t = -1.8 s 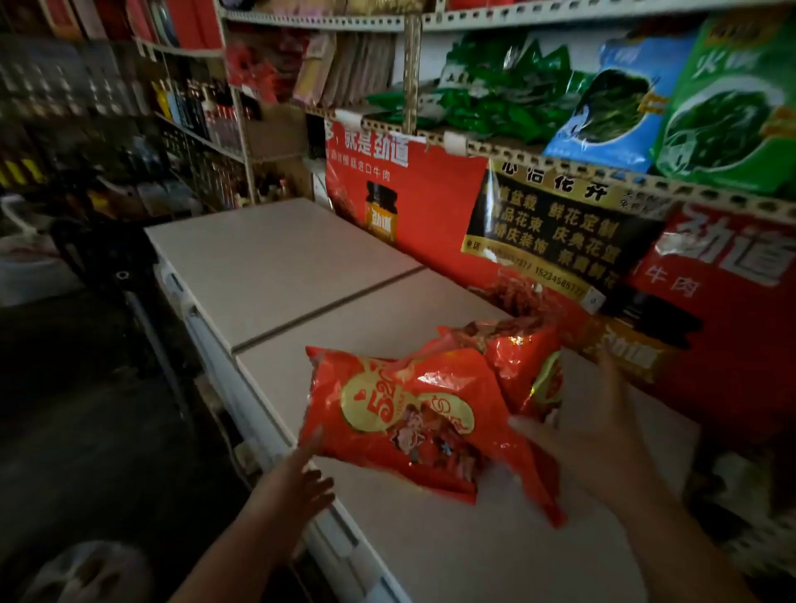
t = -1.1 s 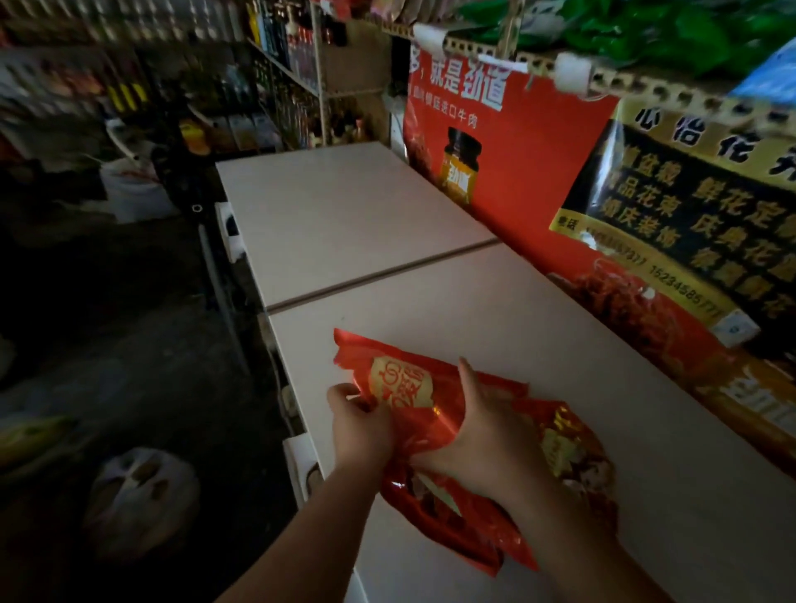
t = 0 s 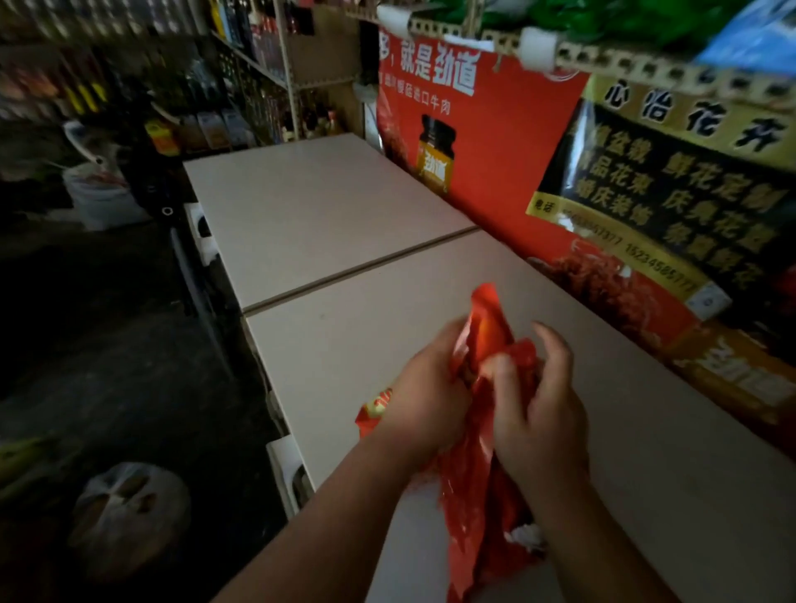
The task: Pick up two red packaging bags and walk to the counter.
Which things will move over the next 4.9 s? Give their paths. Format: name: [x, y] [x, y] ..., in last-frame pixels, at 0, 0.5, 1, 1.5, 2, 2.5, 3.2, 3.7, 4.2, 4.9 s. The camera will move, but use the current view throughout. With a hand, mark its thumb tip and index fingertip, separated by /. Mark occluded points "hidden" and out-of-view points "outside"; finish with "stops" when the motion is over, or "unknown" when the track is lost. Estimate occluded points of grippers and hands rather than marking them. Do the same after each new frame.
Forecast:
red snack bag with gold label: [417, 416] [441, 484] outside hidden hidden hidden hidden hidden hidden hidden
red snack bag with gold label: [491, 479] [539, 563] outside hidden hidden hidden hidden hidden hidden hidden
left hand: [483, 363]/[488, 318] [546, 412]/[520, 443] outside unknown
right hand: [500, 362]/[529, 327] [527, 426]/[566, 446] outside unknown

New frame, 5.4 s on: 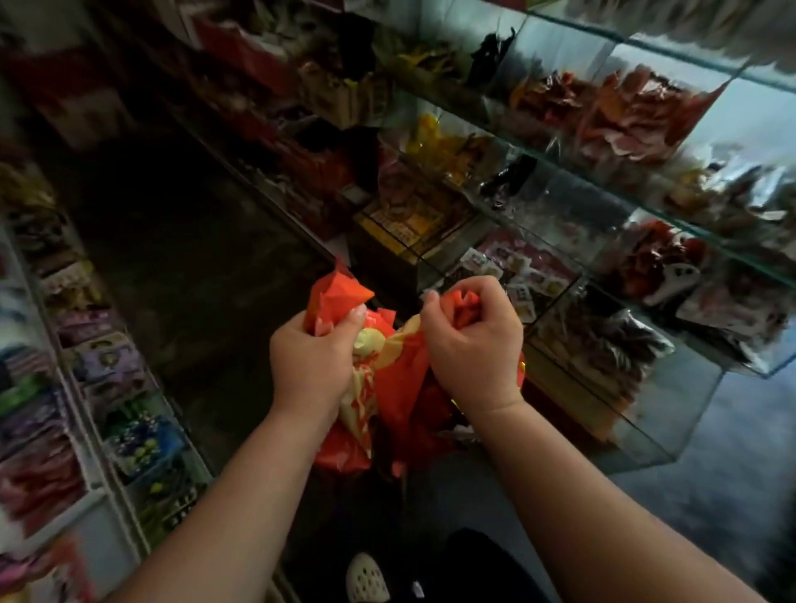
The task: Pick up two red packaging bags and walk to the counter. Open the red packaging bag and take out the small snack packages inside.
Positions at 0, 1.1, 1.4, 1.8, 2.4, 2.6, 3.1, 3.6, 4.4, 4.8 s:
red snack bag with gold label: [352, 385] [450, 198] [447, 187] [460, 192] [469, 237] [476, 236] [470, 259] [466, 237] [461, 238] [459, 242]
red snack bag with gold label: [423, 398] [489, 214] [474, 216] [492, 251] [502, 275] [511, 282] [488, 291] [491, 288] [496, 278] [498, 286]
left hand: [361, 305]/[356, 321] [482, 150]/[475, 160] [477, 163]/[469, 166] [485, 173]/[480, 176] [509, 224]/[507, 223] [508, 227]/[509, 227] [481, 259]/[475, 237] [466, 254]/[458, 253] [489, 262]/[468, 271] [475, 271]/[466, 277]
right hand: [432, 292]/[450, 304] [514, 143]/[525, 139] [506, 159]/[507, 165] [539, 197]/[539, 204] [550, 240]/[544, 244] [558, 255]/[551, 263] [494, 258]/[515, 267] [493, 273]/[502, 272] [500, 264]/[495, 274] [506, 278]/[504, 289]

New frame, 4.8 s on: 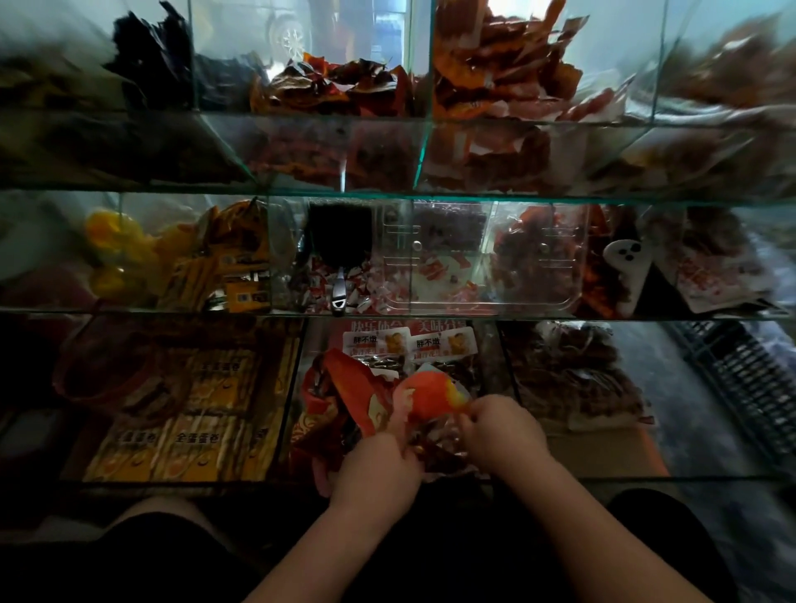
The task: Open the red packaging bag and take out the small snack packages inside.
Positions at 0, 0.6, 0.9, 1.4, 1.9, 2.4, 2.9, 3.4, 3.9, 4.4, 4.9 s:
red snack bag with gold label: [338, 408] [338, 408] [331, 400] [333, 416] [331, 426] [298, 409] stops
red snack bag with gold label: [433, 416] [448, 429] [429, 419] [437, 432] stops
clear plastic lid: [483, 255] [483, 255] [483, 255] [483, 255] [483, 255] [483, 255] [481, 254] [505, 242] [552, 163] [550, 150] [550, 148]
left hand: [409, 444]/[401, 466] [393, 449]/[390, 479] [346, 416]/[334, 447] [264, 410]/[260, 438] [265, 453]/[247, 477] [414, 337]/[389, 356] [417, 271]/[393, 252] [421, 243]/[387, 225] [524, 207]/[523, 182] [537, 168]/[528, 153] [536, 148]/[528, 152]
right hand: [459, 414]/[470, 433] [493, 409]/[510, 431] [425, 409]/[444, 418] [384, 387]/[396, 394] [412, 379]/[423, 389] [412, 303]/[428, 295] [536, 244]/[547, 235] [501, 277]/[555, 225] [579, 155]/[563, 160] [550, 162]/[546, 160] [551, 145]/[538, 167]

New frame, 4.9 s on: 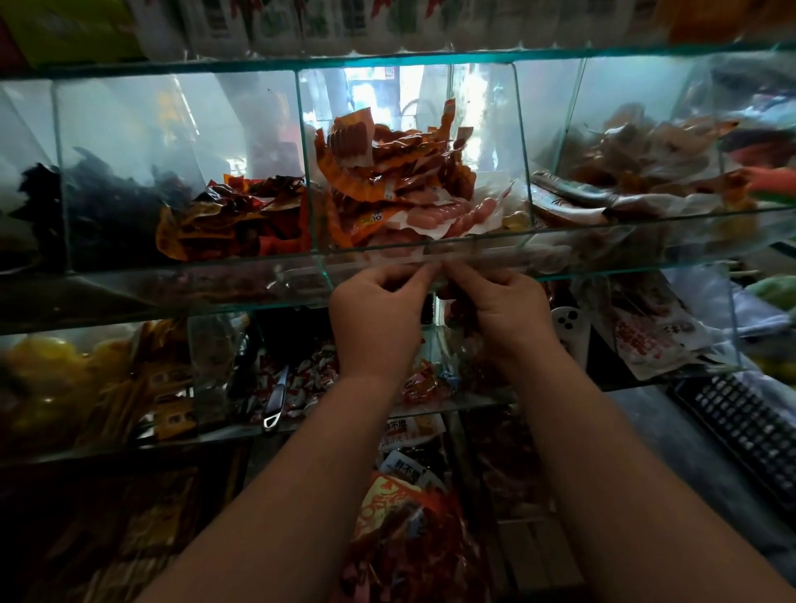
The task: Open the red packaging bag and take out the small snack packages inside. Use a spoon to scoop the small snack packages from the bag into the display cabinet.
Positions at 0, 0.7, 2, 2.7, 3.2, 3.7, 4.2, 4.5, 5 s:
red snack bag with gold label: [408, 541] [408, 541] [408, 541] [408, 541] [408, 541] [405, 541] [397, 527] [395, 532] [396, 537]
clear plastic lid: [445, 259] [450, 257] hidden hidden [414, 269] stops
metal spoon with black handle: [276, 395] [276, 395] [270, 391] [329, 438] [432, 494] outside [428, 562] [436, 575] [452, 573]
left hand: [432, 260]/[427, 263] [428, 270]/[425, 271] [225, 478]/[229, 481] [342, 412]/[355, 425] [363, 461]/[364, 503] [342, 555]/[309, 568] [349, 550]/[333, 558] [341, 555]/[321, 574] [344, 564]/[323, 578]
right hand: [446, 256]/[442, 273] [454, 260]/[459, 255] [244, 418]/[269, 388] [352, 466]/[347, 469] [435, 490]/[431, 483] outside [409, 572]/[414, 561] [428, 575]/[422, 564] [442, 583]/[443, 575]

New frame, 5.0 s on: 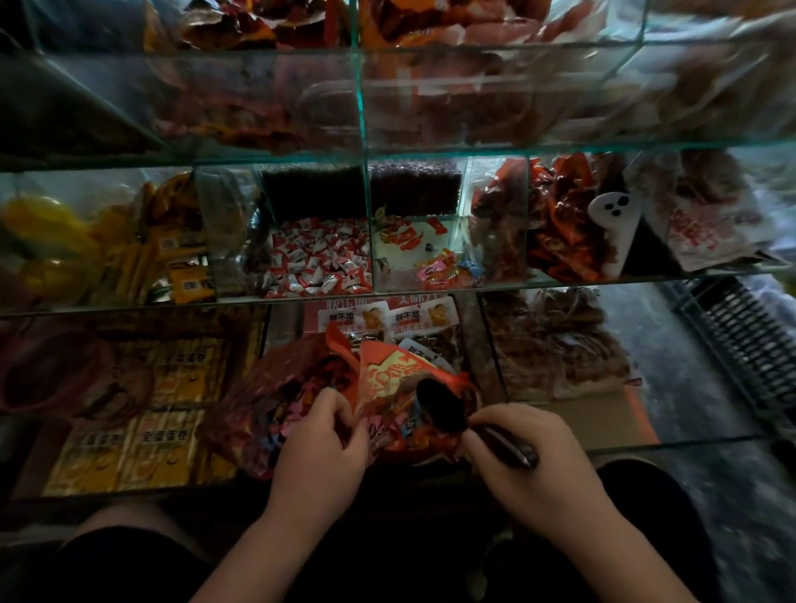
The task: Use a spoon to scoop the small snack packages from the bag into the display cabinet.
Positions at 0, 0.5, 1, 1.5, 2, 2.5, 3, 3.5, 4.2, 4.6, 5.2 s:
metal spoon with black handle: [475, 429] [484, 421] [498, 429] [454, 441] [501, 432] [462, 435] [497, 431] [539, 429] [565, 267] [514, 282] [479, 450]
scoop of small wrapped snacks: hidden hidden hidden hidden [391, 434] [392, 430] [385, 426] [381, 393] [434, 223] [431, 272] [431, 272]
left hand: [369, 418]/[351, 426] [373, 415]/[354, 425] [358, 418]/[341, 426] [352, 428]/[344, 435] [358, 425]/[347, 433] [364, 427]/[349, 435] [356, 427]/[345, 433] [398, 407]/[374, 362] [431, 243]/[402, 205] [377, 319]/[373, 294] [366, 422]/[368, 356]
right hand: [466, 436]/[467, 429] [485, 395]/[481, 415] [519, 407]/[510, 422] [445, 436]/[444, 446] [529, 401]/[520, 428] [452, 417]/[446, 428] [530, 401]/[516, 425] [590, 407]/[558, 417] [607, 243]/[569, 260] [516, 304]/[516, 278] [476, 486]/[464, 458]

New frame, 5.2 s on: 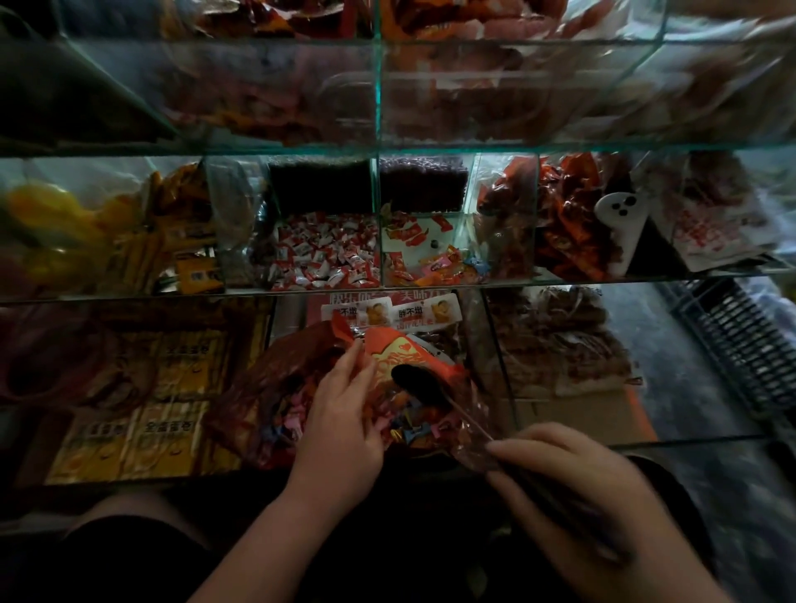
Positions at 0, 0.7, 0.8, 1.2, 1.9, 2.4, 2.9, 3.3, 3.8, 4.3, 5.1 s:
red snack bag with gold label: [423, 398] [406, 391] [407, 392] [412, 396] [420, 393] [422, 395] [449, 402] [449, 402] [449, 402] [449, 402] [431, 398]
metal spoon with black handle: [491, 441] [450, 423] [453, 420] [453, 409] [483, 410] [521, 428] [586, 432] [620, 426] [600, 305] [507, 251] [544, 436]
scoop of small wrapped snacks: hidden hidden hidden hidden [395, 403] [396, 397] [430, 385] [435, 370] [458, 240] [443, 258] [443, 258]
left hand: [373, 415]/[376, 349] [372, 420]/[378, 350] [372, 421]/[378, 351] [380, 423]/[379, 357] [381, 420]/[379, 363] [388, 418]/[379, 365] [441, 397]/[426, 346] [452, 392]/[430, 333] [457, 253]/[455, 219] [454, 247]/[439, 216] [398, 425]/[385, 419]
right hand: [487, 476]/[476, 448] [451, 449]/[431, 444] [453, 459]/[428, 442] [441, 417]/[450, 410] [489, 386]/[488, 416] [554, 403]/[534, 429] [641, 402]/[590, 423] [695, 402]/[633, 426] [660, 285]/[608, 307] [497, 268]/[499, 251] [563, 410]/[554, 424]

